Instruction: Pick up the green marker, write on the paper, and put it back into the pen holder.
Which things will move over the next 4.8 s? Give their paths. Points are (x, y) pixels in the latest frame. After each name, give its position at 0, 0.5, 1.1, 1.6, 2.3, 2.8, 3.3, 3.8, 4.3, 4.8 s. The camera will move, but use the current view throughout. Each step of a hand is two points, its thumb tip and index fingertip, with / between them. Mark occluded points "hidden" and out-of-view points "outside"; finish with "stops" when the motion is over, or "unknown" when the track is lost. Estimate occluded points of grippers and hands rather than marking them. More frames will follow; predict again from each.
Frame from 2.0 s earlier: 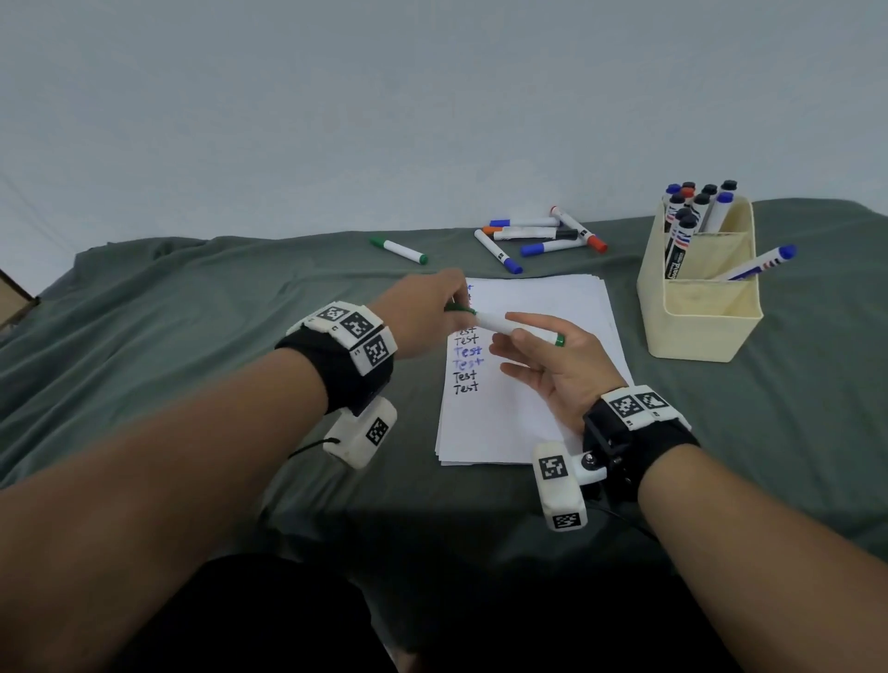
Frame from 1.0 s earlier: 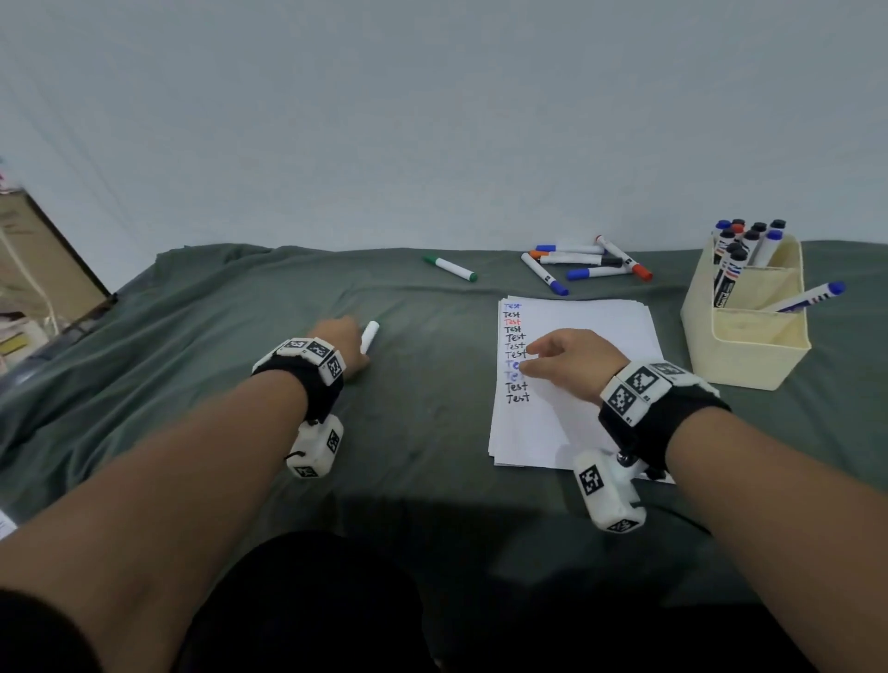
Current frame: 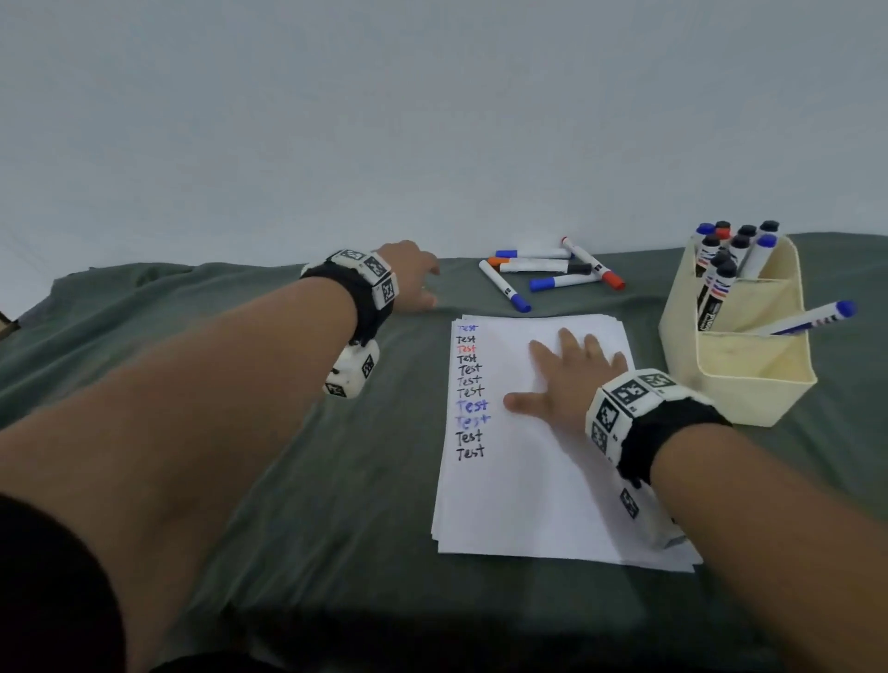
green marker: hidden hidden (429, 288) (506, 345) (498, 344) (505, 332) (505, 326) (526, 306) (522, 395) (510, 407)
green marker cap: (375, 273) (375, 273) hidden hidden hidden (392, 355) (386, 360) stops
left hand: (437, 298)/(435, 269) (481, 280)/(500, 262) (436, 296)/(433, 285) (503, 355)/(494, 345) (406, 356)/(416, 326) (398, 370)/(407, 330) (445, 479)/(436, 391) (449, 484)/(448, 396) stops
right hand: (502, 398)/(534, 345) (506, 399)/(535, 342) (504, 387)/(533, 339) (518, 354)/(531, 362) (528, 349)/(534, 348) (527, 339)/(540, 347) (527, 331)/(515, 313) (535, 313)/(535, 294) (533, 386)/(539, 382) (489, 429)/(499, 402)

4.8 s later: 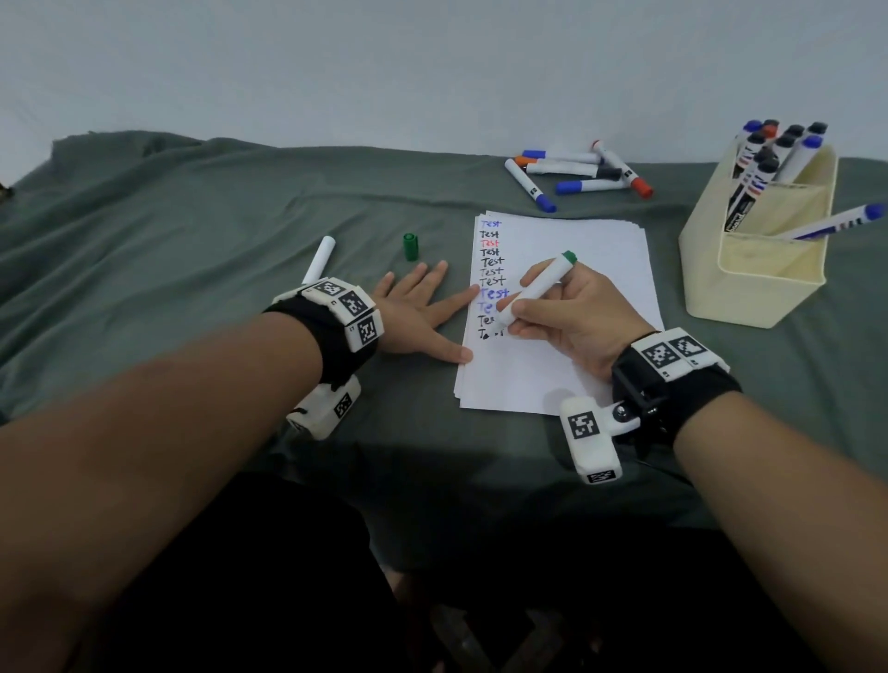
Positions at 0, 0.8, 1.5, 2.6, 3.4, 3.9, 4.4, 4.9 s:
green marker: (536, 289) (529, 298) (539, 295) (566, 282) (539, 256) (529, 265) (529, 270) (443, 232)
green marker cap: (411, 246) (411, 246) (411, 246) (411, 246) (429, 236) (485, 250) (491, 261) (399, 244)
left hand: (471, 359)/(475, 288) (472, 360)/(476, 287) (474, 360)/(478, 288) (470, 358)/(475, 287) (423, 241)/(424, 235) (477, 249)/(486, 243) (480, 254)/(482, 258) (410, 246)/(398, 252)
right hand: (513, 308)/(525, 285) (506, 309)/(518, 293) (515, 306)/(529, 290) (531, 291)/(551, 278) (544, 277)/(540, 262) (542, 283)/(534, 268) (536, 285)/(526, 271) (514, 292)/(523, 266)

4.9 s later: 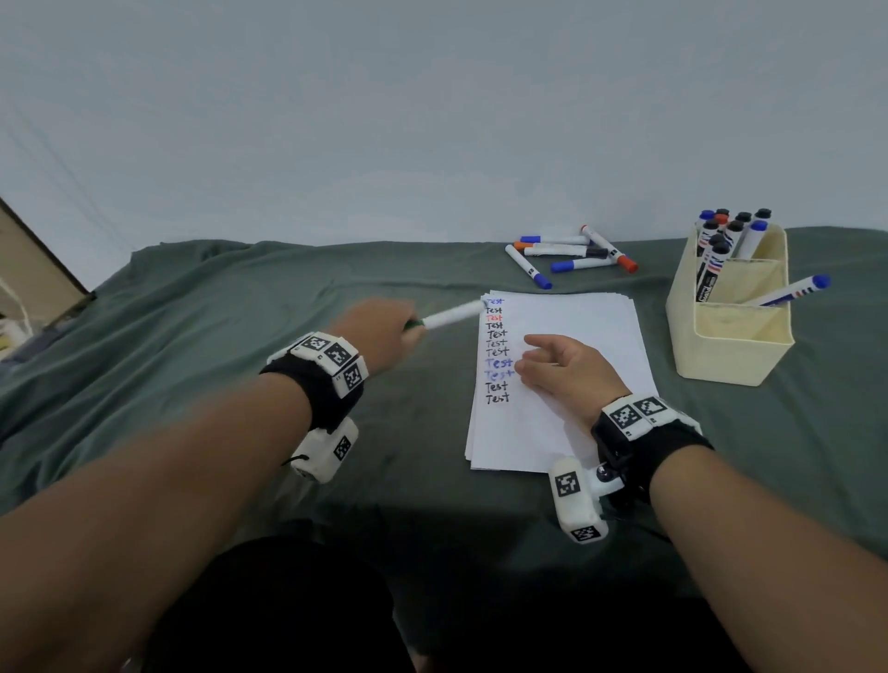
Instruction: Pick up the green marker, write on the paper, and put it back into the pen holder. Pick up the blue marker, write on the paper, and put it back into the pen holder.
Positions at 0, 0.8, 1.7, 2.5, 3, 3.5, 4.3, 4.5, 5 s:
green marker: (448, 316) (337, 338) hidden hidden (335, 338) stops
green marker cap: (413, 325) hidden hidden hidden hidden hidden hidden hidden (323, 365)
blue marker: (527, 266) (527, 266) (527, 266) (509, 276) (555, 320) (560, 321) (562, 319) (563, 318) (570, 318)
blue marker cap: (542, 282) (542, 282) (542, 282) (536, 301) (531, 315) (489, 320) (430, 326) stops
left hand: (422, 326)/(412, 331) (348, 360)/(318, 363) (516, 292)/(519, 279) (483, 288)/(489, 291) (531, 313)/(547, 305) (547, 314)/(523, 310) (452, 341)/(444, 307) (495, 386)/(488, 332) (481, 439)/(479, 353)
right hand: (515, 362)/(523, 338) (512, 361)/(515, 347) (560, 365)/(570, 328) (562, 354)/(574, 317) (579, 324)/(577, 327) (580, 328)/(587, 334) (583, 323)/(589, 330) (584, 322)/(590, 330) (583, 324)/(584, 325)

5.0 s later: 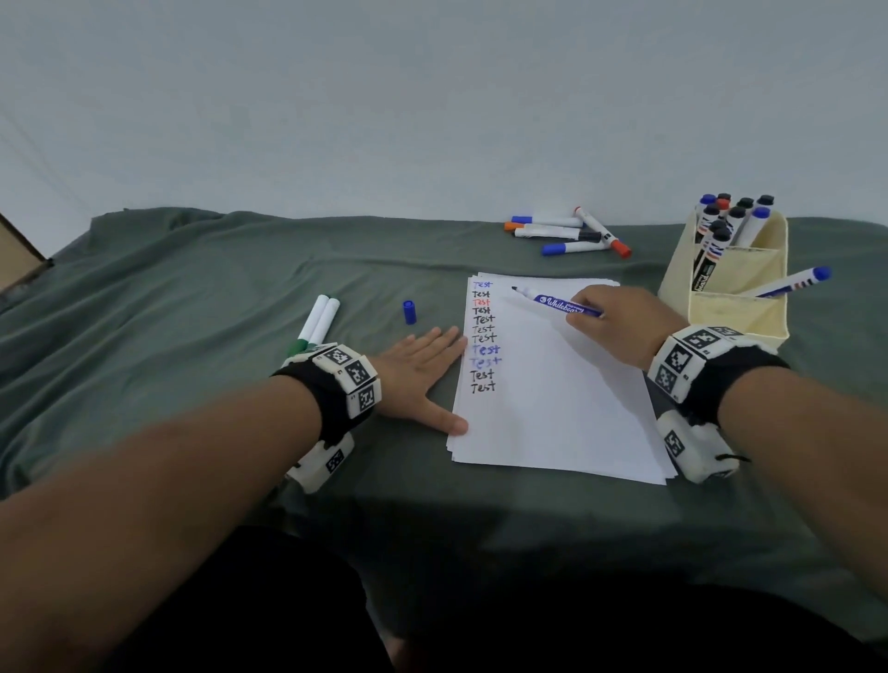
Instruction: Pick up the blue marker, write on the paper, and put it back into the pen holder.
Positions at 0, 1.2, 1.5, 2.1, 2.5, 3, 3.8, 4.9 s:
blue marker: (561, 304) (543, 341) (537, 349) (525, 359) (529, 355) (527, 355) (529, 356) (543, 355)
right hand: (573, 310)/(575, 311) (541, 324)/(534, 337) (504, 369)/(513, 356) (492, 371)/(504, 370) (497, 365)/(508, 364) (493, 365)/(506, 366) (498, 368)/(509, 368) (514, 369)/(526, 366)

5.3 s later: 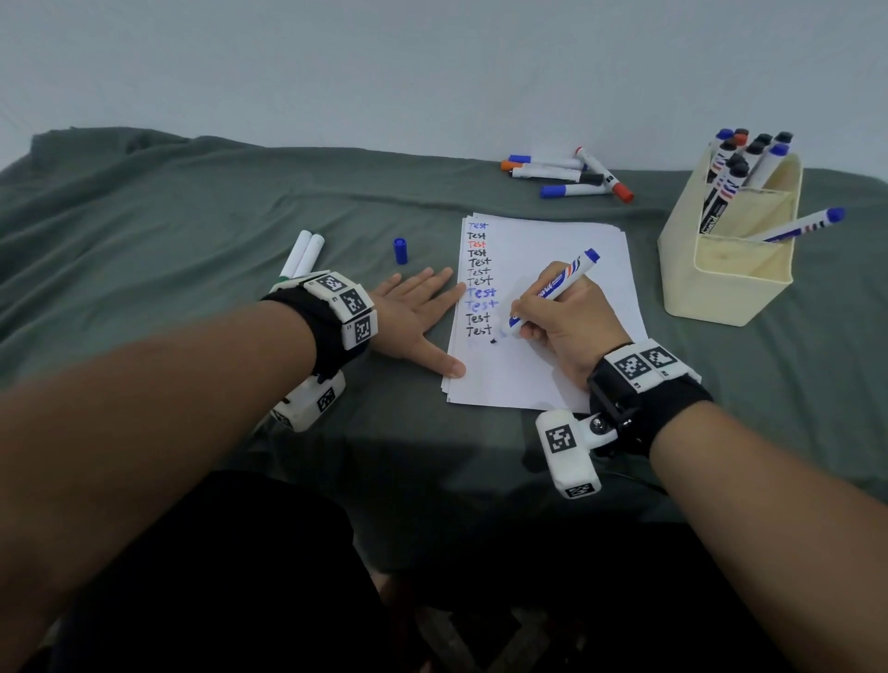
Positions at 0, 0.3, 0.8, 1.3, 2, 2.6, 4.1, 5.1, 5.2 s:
blue marker: (549, 291) (535, 296) (536, 297) (536, 301) (551, 293) (567, 285) (538, 273) (268, 257) (269, 257)
blue marker cap: (400, 250) (400, 250) (400, 250) (400, 250) (400, 250) (400, 250) (478, 265) (261, 297) (264, 296)
left hand: (463, 372)/(462, 283) (462, 372)/(462, 284) (462, 371)/(462, 284) (462, 373)/(461, 284) (462, 373)/(461, 284) (458, 369)/(460, 284) (465, 256)/(470, 262) (273, 269)/(251, 294) (276, 272)/(262, 290)
right hand: (518, 306)/(529, 305) (501, 303)/(509, 309) (498, 307)/(510, 311) (502, 311)/(513, 314) (515, 306)/(530, 307) (527, 283)/(542, 287) (531, 279)/(520, 268) (488, 297)/(498, 291) (486, 300)/(496, 293)

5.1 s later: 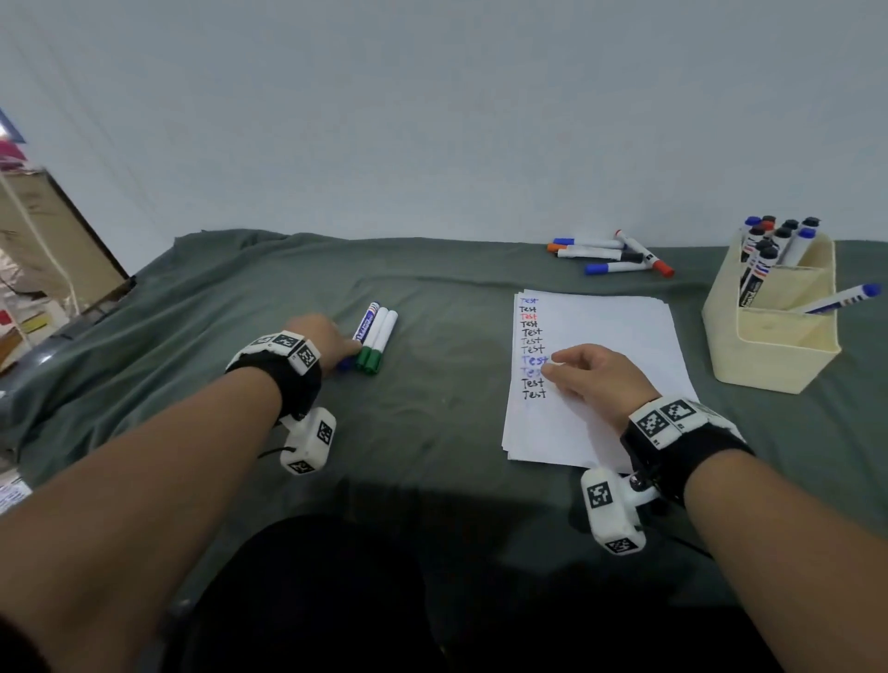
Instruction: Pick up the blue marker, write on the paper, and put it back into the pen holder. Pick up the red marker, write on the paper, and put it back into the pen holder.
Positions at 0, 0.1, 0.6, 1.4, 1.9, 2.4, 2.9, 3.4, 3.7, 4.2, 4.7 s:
blue marker: (361, 333) (361, 333) (392, 323) stops
red marker: (644, 253) (644, 253) (644, 253) (644, 253) (653, 271) (600, 245) (569, 284) (608, 322) (597, 322) stops
black marker: (599, 253) (599, 253) (599, 253) (599, 253) (601, 254) (602, 256) (575, 274) stops
left hand: (355, 341)/(336, 361) (357, 343)/(345, 358) (373, 318)/(352, 330) (606, 268)/(610, 252) (653, 268)/(659, 268) (583, 235)/(576, 237) (522, 271)/(532, 268) (589, 317)/(569, 318) (579, 320)/(570, 303) (455, 307)/(464, 307) (473, 321)/(473, 296)
right hand: (542, 365)/(550, 359) (540, 367)/(548, 361) (563, 346)/(567, 326) (596, 370)/(612, 327) (598, 370)/(618, 324) (605, 354)/(626, 310) (604, 342)/(618, 279) (616, 330)/(624, 336) (610, 334)/(623, 337) (613, 336)/(631, 342) (614, 334)/(632, 343)

